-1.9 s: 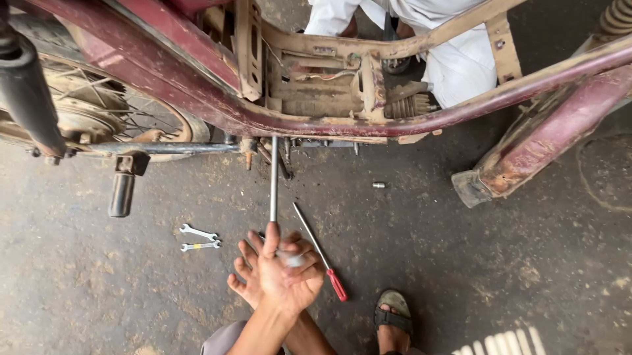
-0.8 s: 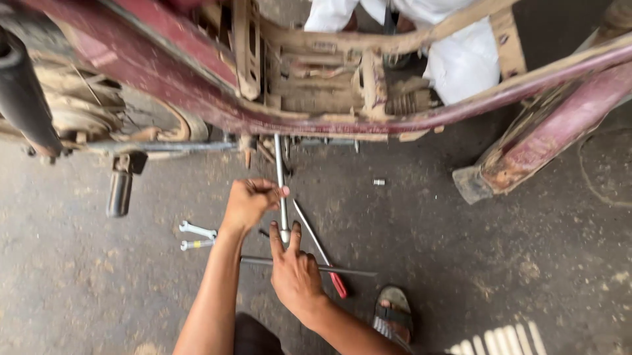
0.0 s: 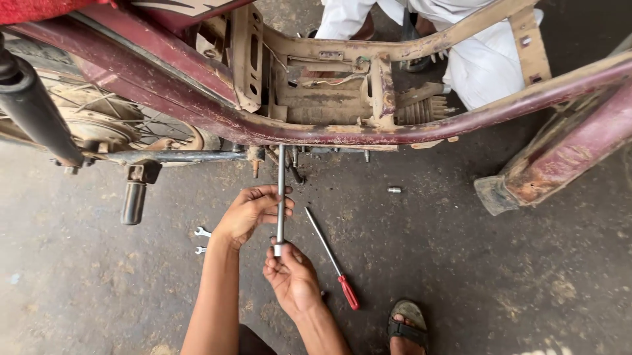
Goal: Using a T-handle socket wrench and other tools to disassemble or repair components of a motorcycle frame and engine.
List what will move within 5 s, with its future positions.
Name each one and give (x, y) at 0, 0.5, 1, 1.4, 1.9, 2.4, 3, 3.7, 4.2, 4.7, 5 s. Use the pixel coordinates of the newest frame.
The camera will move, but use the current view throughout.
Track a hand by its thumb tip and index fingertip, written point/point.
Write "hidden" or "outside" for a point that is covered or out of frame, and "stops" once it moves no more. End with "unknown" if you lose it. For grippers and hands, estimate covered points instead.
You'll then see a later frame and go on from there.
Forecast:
steel socket extension bar: (281, 197) (288, 203) (285, 200) (281, 197) (279, 195) (274, 202) (315, 245) (319, 273) (338, 262) (332, 259) (341, 256)
chrome socket: hidden hidden hidden hidden hidden hidden (332, 221) (292, 223) (298, 227) (305, 219) (298, 214)
left hand: (278, 197)/(288, 192) (289, 194)/(295, 194) (287, 196)/(285, 191) (293, 195)/(282, 192) (287, 188)/(277, 180) (282, 187)/(278, 181) (329, 235)/(332, 229) (294, 230)/(282, 228) (297, 228)/(297, 224) (303, 225)/(303, 220) (300, 224)/(298, 213)
right hand: (287, 244)/(273, 242) (304, 248)/(277, 241) (295, 238)/(283, 232) (277, 230)/(283, 230) (276, 222)/(279, 222) (269, 232)/(276, 230) (302, 261)/(303, 257) (318, 294)/(312, 302) (328, 272)/(320, 278) (326, 271)/(317, 283) (340, 268)/(331, 276)

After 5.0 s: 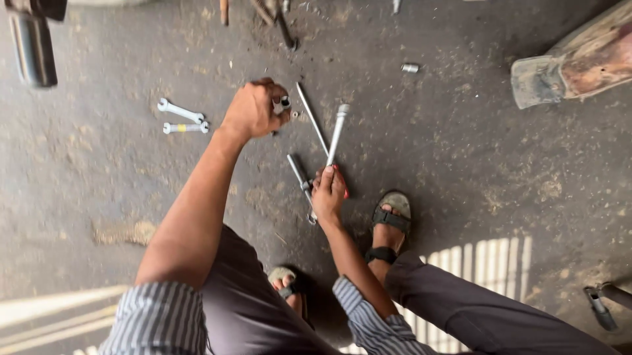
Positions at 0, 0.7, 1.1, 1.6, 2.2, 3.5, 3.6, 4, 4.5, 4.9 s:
steel socket extension bar: (331, 158) (305, 155) (309, 156) (300, 154) (299, 131) (282, 168) (285, 162) (296, 161) (349, 127) (341, 133)
steel sliding T-handle bar: (308, 193) (308, 193) (308, 193) (300, 199) (306, 252) hidden hidden hidden hidden outside
chrome socket: (282, 104) (294, 93) (304, 95) (293, 72) (238, 60) (201, 90) (198, 84) (183, 112) (225, 41) (300, 33)
left hand: (285, 117)/(283, 102) (291, 93)/(300, 87) (306, 100)/(306, 91) (294, 81)/(295, 70) (238, 57)/(253, 58) (182, 71)/(211, 92) (177, 73)/(209, 95) (165, 103)/(198, 113) (184, 30)/(246, 53) (292, 30)/(317, 57)
right hand: (329, 171)/(318, 178) (308, 171)/(297, 181) (310, 170)/(304, 177) (308, 173)/(306, 171) (335, 189)/(335, 175) (373, 215)/(383, 204) (368, 212)/(376, 207) (403, 187)/(412, 177) (426, 154)/(435, 145) (363, 179)/(346, 171)

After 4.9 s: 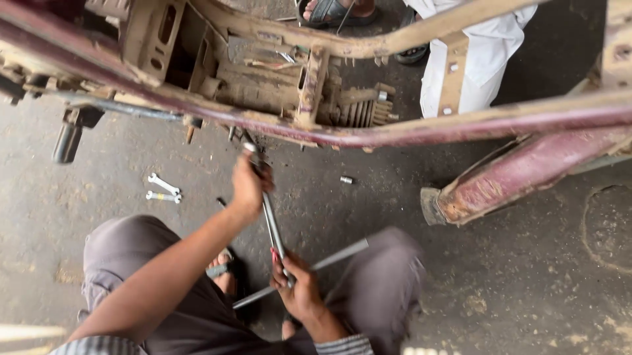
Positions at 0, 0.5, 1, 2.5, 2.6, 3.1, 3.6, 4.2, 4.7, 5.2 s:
steel socket extension bar: (272, 222) (306, 201) (295, 198) (292, 195) (298, 194) (293, 201) (302, 197) (306, 198) (323, 186) (291, 198)
steel sliding T-handle bar: (303, 273) (326, 263) (307, 248) (313, 248) (318, 245) (314, 258) (325, 255) (330, 260) (345, 241) (314, 258)
chrome socket: (251, 151) hidden hidden (294, 146) (298, 143) (300, 147) (310, 146) (311, 144) (327, 135) (300, 147)
left hand: (244, 150)/(263, 166) (322, 173)/(320, 156) (308, 172)/(308, 162) (279, 156)/(282, 148) (281, 155)/(283, 152) (294, 183)/(291, 184) (389, 266)/(362, 265) (386, 271)/(365, 272) (387, 258)/(364, 265) (383, 242)/(361, 246)
right hand: (285, 260)/(273, 252) (303, 238)/(298, 238) (290, 226)/(283, 226) (299, 229)/(293, 219) (302, 228)/(298, 218) (293, 234)/(295, 221) (266, 262)/(271, 248) (267, 234)/(263, 235) unknown

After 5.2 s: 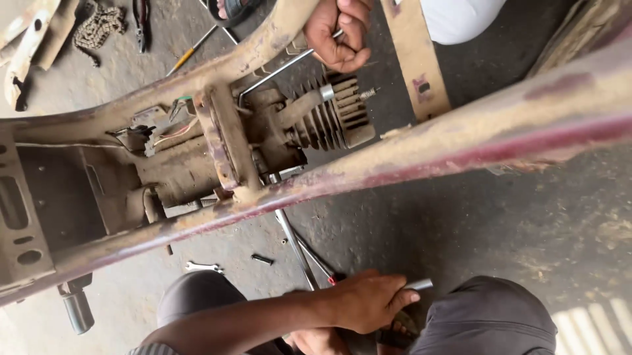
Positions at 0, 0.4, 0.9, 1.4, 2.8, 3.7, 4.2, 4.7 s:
steel socket extension bar: (295, 246) (289, 248) (297, 264) (311, 251) (290, 282) (282, 275) (297, 296) (319, 282)
steel sliding T-handle bar: (355, 304) (352, 300) (356, 311) (384, 282) (353, 346) (347, 341) outside (349, 346)
chrome socket: (274, 178) (267, 183) (258, 189) (246, 198) (250, 205) (248, 199) (267, 213) (284, 225)
dusty metal cover: hidden hidden (216, 265) (209, 271) (224, 269) (202, 281) stops
left hand: (419, 291)/(394, 299) (300, 263)/(305, 270) (212, 263)/(230, 236) (236, 251)/(227, 243) (242, 256)/(254, 250) outside outside (268, 326)/(290, 330)
right hand: (310, 342)/(308, 338) (317, 302)/(314, 297) (315, 303)/(307, 297) (342, 284)/(334, 278) (301, 329)/(298, 301) (299, 307)/(302, 283) (323, 331)/(325, 309) (353, 347)/(371, 339)

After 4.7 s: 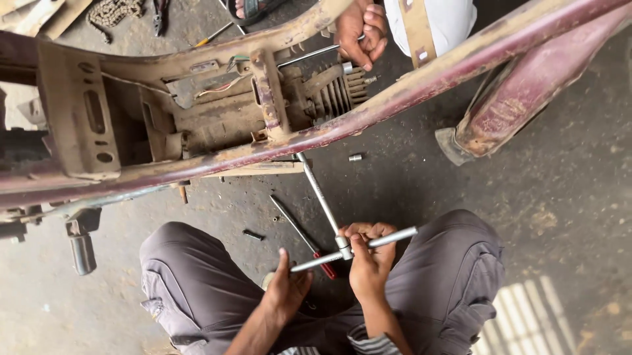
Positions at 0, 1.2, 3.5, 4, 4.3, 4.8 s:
steel socket extension bar: (324, 204) (318, 205) (307, 207) (304, 205) (308, 208) (282, 223)
steel sliding T-handle bar: (346, 253) (367, 255) (363, 241) (342, 239) (324, 265) (308, 263)
left hand: (274, 250)/(290, 260) (329, 173)/(316, 191) (310, 166)/(302, 192) (302, 164)/(295, 192) (301, 182)/(300, 205) (289, 232)/(313, 241)
right hand: (353, 236)/(367, 229) (347, 244)/(314, 242) (290, 272)/(284, 256) (344, 236)/(295, 241) (330, 257)/(339, 218) (312, 280)/(290, 266)

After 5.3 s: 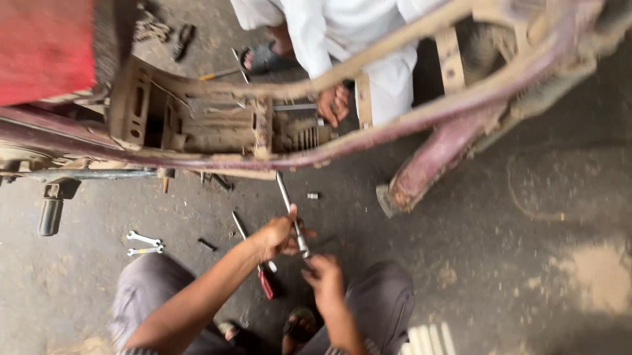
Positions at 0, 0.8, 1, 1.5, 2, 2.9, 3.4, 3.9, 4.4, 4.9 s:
steel socket extension bar: (293, 217) (293, 217) (291, 214) (290, 221) (287, 222) (288, 223) (287, 221) (291, 210) (277, 222) (300, 222)
steel sliding T-handle bar: (314, 248) (311, 249) (305, 250) (295, 256) (294, 260) (260, 268) (299, 259) (310, 247) (293, 256) (332, 247)
chrome socket: hidden hidden hidden hidden hidden (274, 183) (278, 184) (284, 177) (267, 184) (287, 183)
left hand: (294, 205)/(304, 225) (293, 198)/(300, 219) (290, 196)/(296, 219) (295, 195)/(292, 215) (292, 190)/(285, 209) (288, 184)/(280, 200) (291, 185)/(284, 200) (287, 280)/(276, 254) (292, 256)/(287, 262) (325, 225)/(335, 240)
right hand: (319, 252)/(320, 250) (231, 286)/(236, 266) (295, 255)/(286, 246) (284, 263)/(287, 259) (294, 256)/(287, 249) (301, 253)/(332, 227) (289, 249)/(288, 230) (302, 238)/(301, 216) (351, 261)/(360, 247) (340, 286)/(323, 273)

